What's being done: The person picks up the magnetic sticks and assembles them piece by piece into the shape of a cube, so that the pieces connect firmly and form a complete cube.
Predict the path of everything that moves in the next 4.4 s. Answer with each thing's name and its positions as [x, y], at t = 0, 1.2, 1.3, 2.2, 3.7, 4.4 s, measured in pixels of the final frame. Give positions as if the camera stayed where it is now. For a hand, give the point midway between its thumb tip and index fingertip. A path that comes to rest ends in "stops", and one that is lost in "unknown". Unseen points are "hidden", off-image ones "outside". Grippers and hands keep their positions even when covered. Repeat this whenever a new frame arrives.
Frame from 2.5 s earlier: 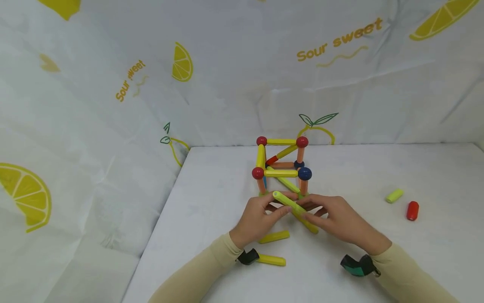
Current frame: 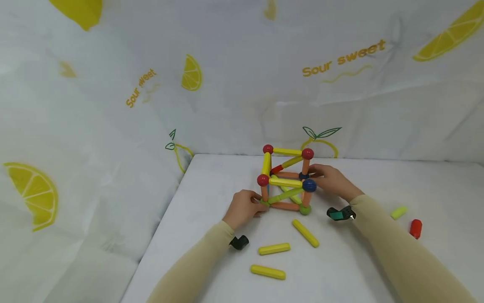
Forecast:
magnetic stick cube frame: [287, 179] [296, 174] stops
long yellow magnetic stick: [274, 248] [274, 248] [274, 248] [300, 182] [296, 178] [296, 178]
long yellow magnetic stick: [268, 272] [268, 272] [268, 272] [268, 272] [268, 272] [276, 235]
left hand: [270, 204] [272, 224] [275, 235] [309, 184] [286, 251] [285, 243]
right hand: [313, 177] [339, 203] [351, 203] [326, 181] [342, 183] [422, 237]

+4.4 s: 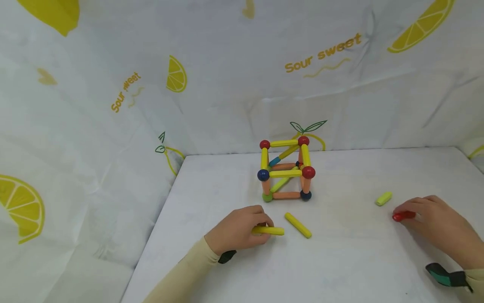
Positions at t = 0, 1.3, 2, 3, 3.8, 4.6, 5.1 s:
long yellow magnetic stick: [268, 230] [282, 198] [284, 195] [276, 184] [277, 182] stops
short red magnetic stick: [403, 215] [299, 208] [303, 206] [294, 193] [293, 190] stops
left hand: [276, 236] [290, 202] [297, 196] [287, 185] [288, 191] [269, 176] [301, 228]
right hand: [406, 222] [304, 211] [309, 208] [306, 197] [306, 193] [317, 172] [385, 203]

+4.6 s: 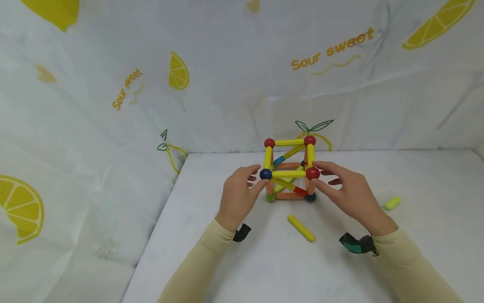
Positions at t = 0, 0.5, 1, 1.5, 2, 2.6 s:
long yellow magnetic stick: [301, 228] [303, 230] [293, 216] [291, 213] [292, 187] [288, 154]
short lime green magnetic stick: [392, 203] [392, 205] [344, 211] [318, 213] [316, 178] [302, 145]
left hand: [273, 178] [305, 232] [301, 221] [299, 217] [299, 194] [292, 162]
right hand: [324, 174] [395, 207] [344, 214] [317, 217] [318, 182] [307, 146]

